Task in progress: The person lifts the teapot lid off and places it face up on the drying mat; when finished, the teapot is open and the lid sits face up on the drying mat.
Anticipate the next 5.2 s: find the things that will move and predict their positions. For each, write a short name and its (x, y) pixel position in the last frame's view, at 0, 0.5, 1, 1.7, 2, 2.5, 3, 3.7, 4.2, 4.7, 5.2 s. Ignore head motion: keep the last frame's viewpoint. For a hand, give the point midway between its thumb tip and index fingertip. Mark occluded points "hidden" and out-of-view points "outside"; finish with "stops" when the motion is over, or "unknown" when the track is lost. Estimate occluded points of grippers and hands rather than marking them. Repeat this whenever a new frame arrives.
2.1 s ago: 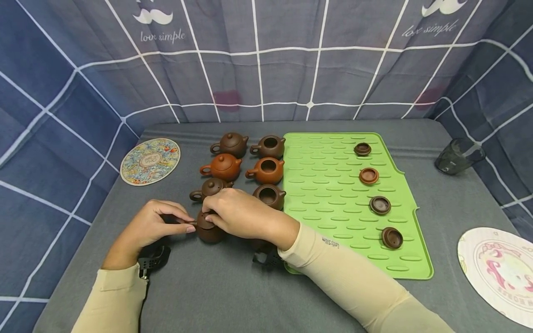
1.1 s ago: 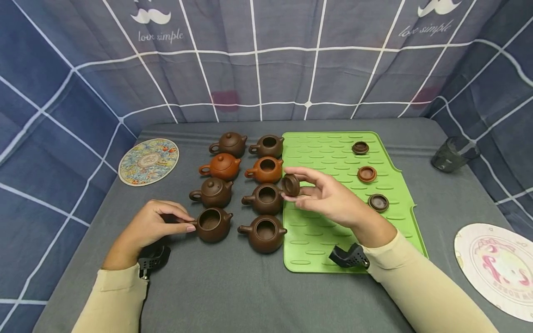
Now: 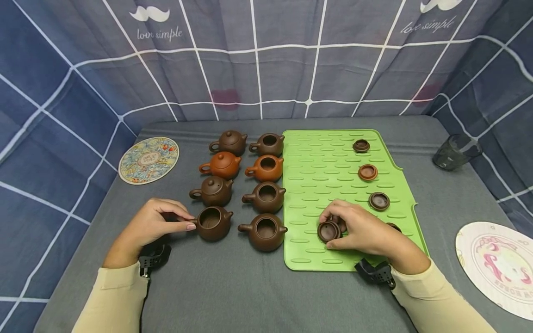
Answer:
dark brown clay teapot lid: (213, 185) (213, 185) (213, 185) (213, 185) (213, 185) (212, 186) (211, 186) (208, 184) (242, 175) (304, 175) (320, 193)
left hand: (189, 226) (189, 225) (184, 205) (189, 191) stops
right hand: (323, 238) (325, 232) (320, 210) (231, 192) (208, 184) (201, 182) (202, 184) (196, 182) (240, 161) (297, 174) (313, 196)

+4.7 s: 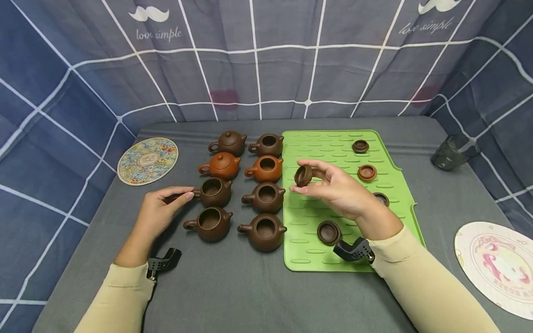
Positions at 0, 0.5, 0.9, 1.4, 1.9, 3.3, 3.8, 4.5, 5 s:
dark brown clay teapot lid: (303, 176) (320, 193) (323, 196) (325, 200) stops
orange clay teapot lid: (222, 160) (222, 160) (222, 160) (222, 160) (222, 160) (220, 160) (221, 160) (218, 161) (250, 162)
left hand: (187, 192) (188, 193) (188, 192) (187, 192) (188, 193) (199, 165) stops
right hand: (297, 175) (312, 196) (314, 199) (317, 197) (318, 189) (210, 157) (211, 156) (210, 159) (245, 155)

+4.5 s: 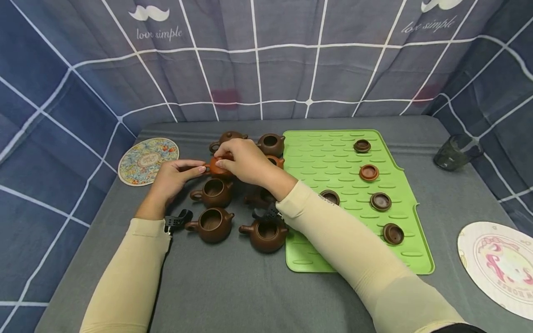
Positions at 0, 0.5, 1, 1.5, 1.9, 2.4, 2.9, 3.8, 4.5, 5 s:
orange clay teapot lid: (219, 162) (252, 162) (303, 152) (319, 161) (320, 167) (319, 168) (318, 169) hidden (320, 167) (320, 167)
left hand: (201, 165) (202, 165) (202, 165) (201, 165) (201, 165) (202, 165) (201, 166) (200, 154) (211, 144) (211, 145)
right hand: (211, 160) (247, 156) (297, 152) (316, 161) (316, 167) (314, 163) (319, 155) (253, 139) (226, 133) (222, 135)

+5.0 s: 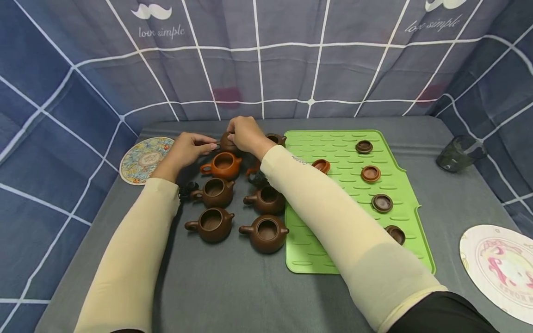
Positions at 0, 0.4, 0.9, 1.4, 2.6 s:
dark brown clay teapot lid: (228, 139) (223, 137) (249, 114) (290, 109) (316, 146)
right hand: (223, 134) (219, 130) (247, 102) (289, 107) (313, 147)

